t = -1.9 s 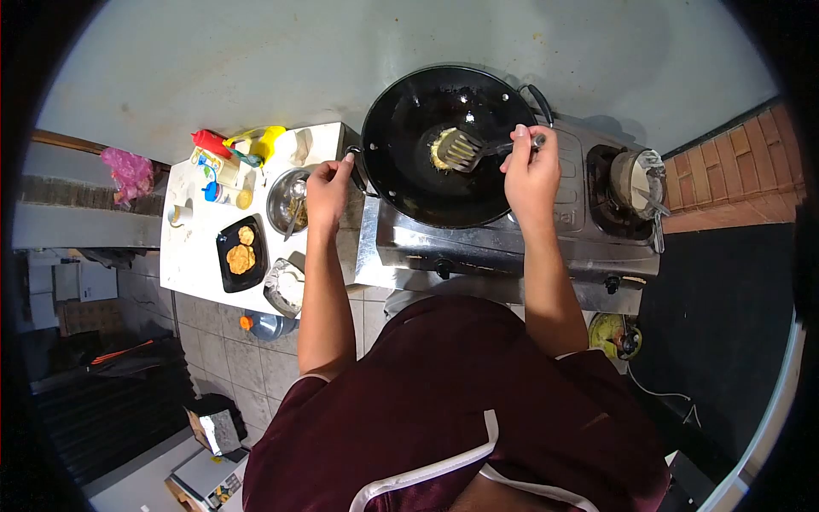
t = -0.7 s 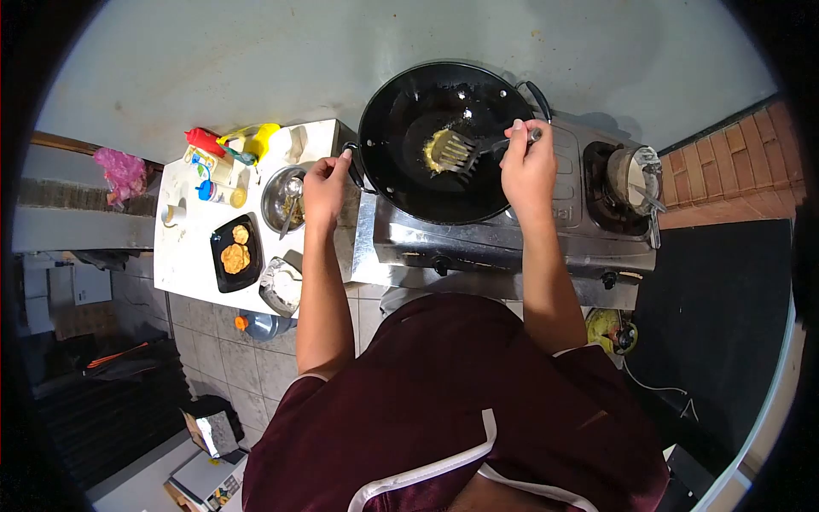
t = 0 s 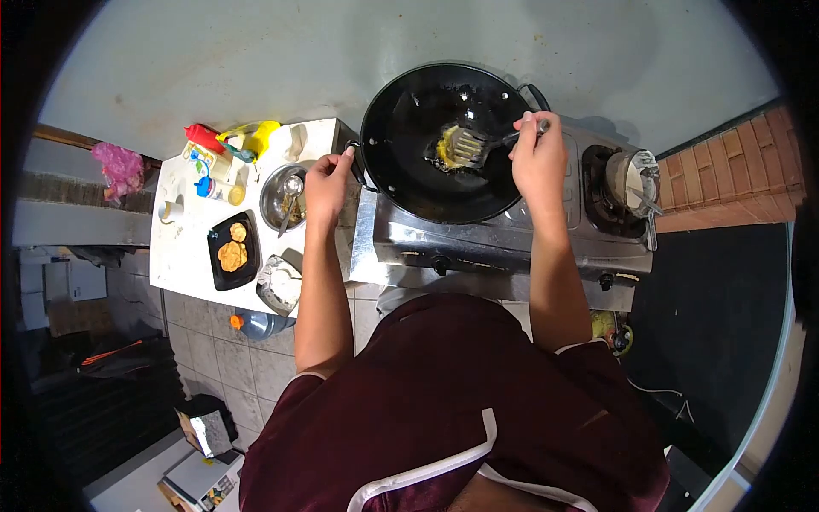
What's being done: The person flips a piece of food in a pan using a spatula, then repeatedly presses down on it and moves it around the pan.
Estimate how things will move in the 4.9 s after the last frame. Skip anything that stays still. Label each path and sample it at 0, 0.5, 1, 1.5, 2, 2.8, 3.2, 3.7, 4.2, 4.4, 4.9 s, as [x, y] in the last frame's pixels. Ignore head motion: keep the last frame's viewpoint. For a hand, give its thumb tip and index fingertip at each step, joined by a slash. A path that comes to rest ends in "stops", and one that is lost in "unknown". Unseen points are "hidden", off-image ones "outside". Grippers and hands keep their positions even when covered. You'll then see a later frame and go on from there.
slotted metal spatula: [484, 145] [476, 149] [508, 128] [491, 136] [481, 147] [488, 131] [500, 147] [493, 146] [486, 109] [468, 114] [484, 133]
pale yellow fritter: [454, 147] [447, 152] [451, 154] [451, 154] [446, 151] [434, 144] [437, 147] [437, 147] [437, 147] [437, 147] [465, 157]
right hand: [527, 116]/[528, 122] [528, 122]/[526, 127] [559, 115]/[556, 116] [536, 121]/[533, 121] [531, 121]/[530, 125] [534, 108]/[533, 111] [527, 100]/[532, 106] [520, 100]/[524, 105] [511, 93]/[514, 94] [498, 93]/[500, 94] [499, 99]/[507, 99]

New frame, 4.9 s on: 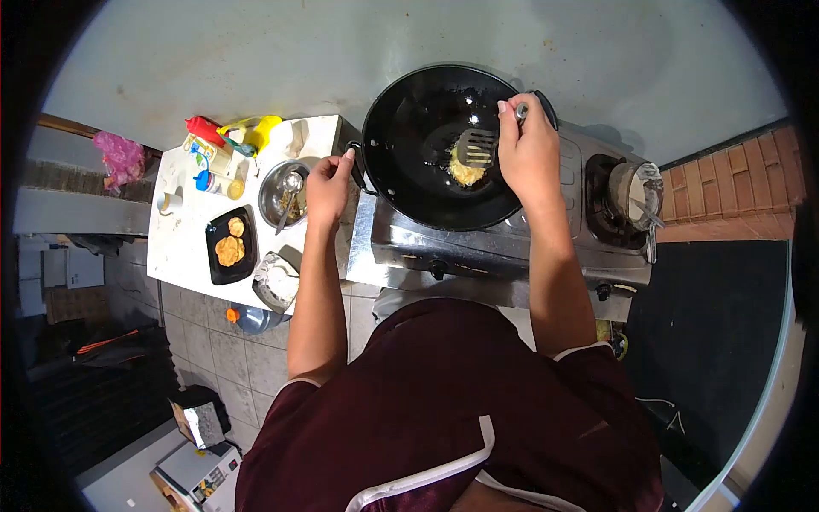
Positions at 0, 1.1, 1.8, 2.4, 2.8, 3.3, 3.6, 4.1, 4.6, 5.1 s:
slotted metal spatula: [488, 141] [493, 116] [502, 129] [499, 143] [503, 138] [502, 145] [499, 140] [496, 138] [503, 147] [499, 141]
pale yellow fritter: [467, 164] [459, 157] [457, 160] [450, 166] [432, 162] [443, 158] stops
right hand: [505, 107]/[513, 106] [515, 105]/[515, 101] [522, 113]/[525, 110] [516, 117]/[521, 114] [520, 110]/[525, 110] [519, 113]/[526, 112] [520, 115]/[528, 115] [531, 118]/[536, 118] stops

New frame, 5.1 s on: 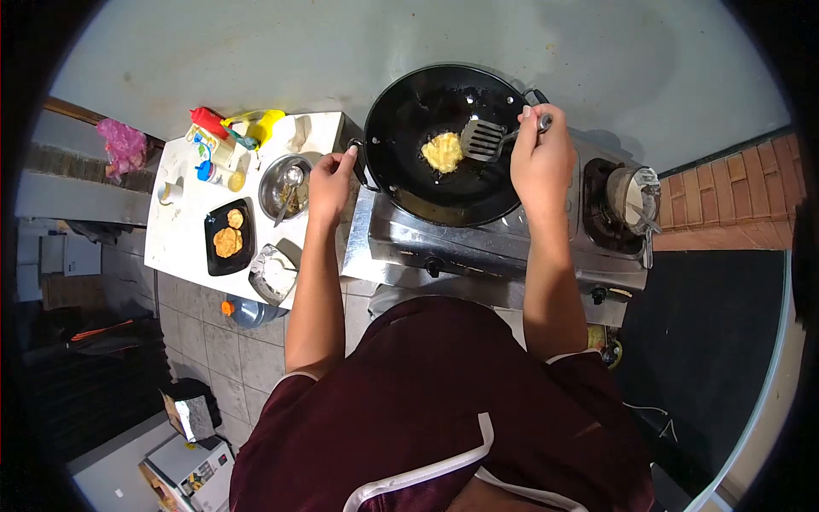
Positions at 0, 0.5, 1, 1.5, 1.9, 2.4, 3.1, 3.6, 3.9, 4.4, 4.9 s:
right hand: [527, 112]/[533, 115] [524, 113]/[530, 115] [520, 112]/[527, 112] [526, 109]/[532, 113] [524, 108]/[529, 113] [523, 109]/[529, 112] [525, 104]/[530, 108] [519, 102]/[526, 104] [519, 104]/[526, 106] [534, 96]/[538, 100] [523, 102]/[528, 105]

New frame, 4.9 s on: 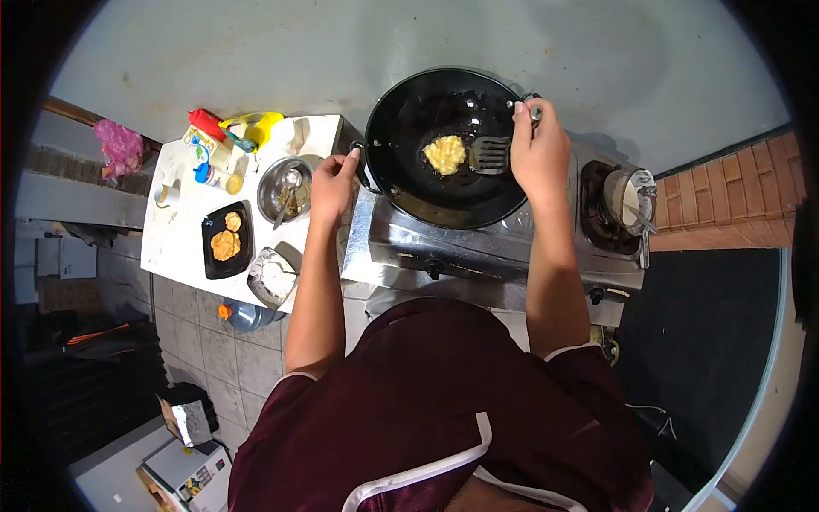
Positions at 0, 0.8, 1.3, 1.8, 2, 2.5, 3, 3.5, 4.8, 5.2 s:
slotted metal spatula: [502, 148] [492, 137] [498, 149] [491, 140] [498, 149] [501, 149] [486, 136] [486, 153] stops

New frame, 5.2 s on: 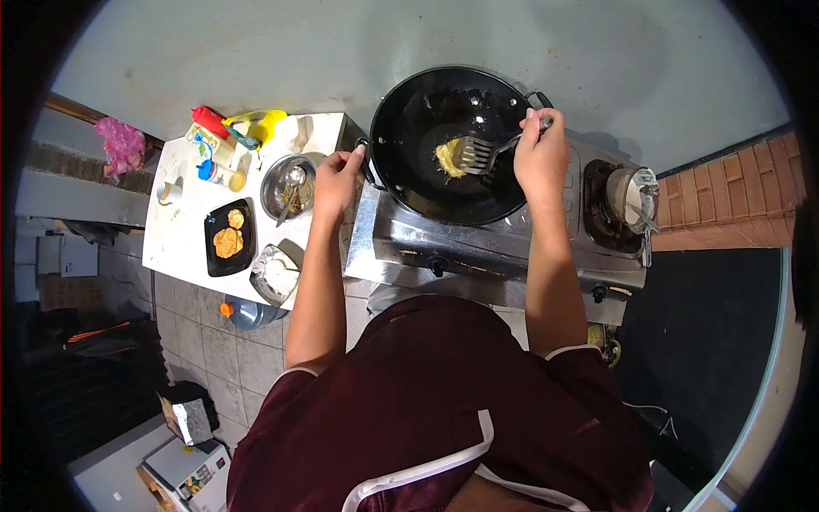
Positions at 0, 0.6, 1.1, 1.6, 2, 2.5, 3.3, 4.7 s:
slotted metal spatula: [493, 151] [493, 152] [502, 137] [508, 136] [510, 141] [505, 137] [492, 130] [451, 132]
right hand: [532, 113]/[536, 118] [532, 114]/[536, 118] [540, 113]/[542, 115] [542, 114]/[545, 115] [543, 119]/[546, 121] [543, 119]/[544, 121] [532, 124]/[529, 125] [491, 141]/[493, 138]

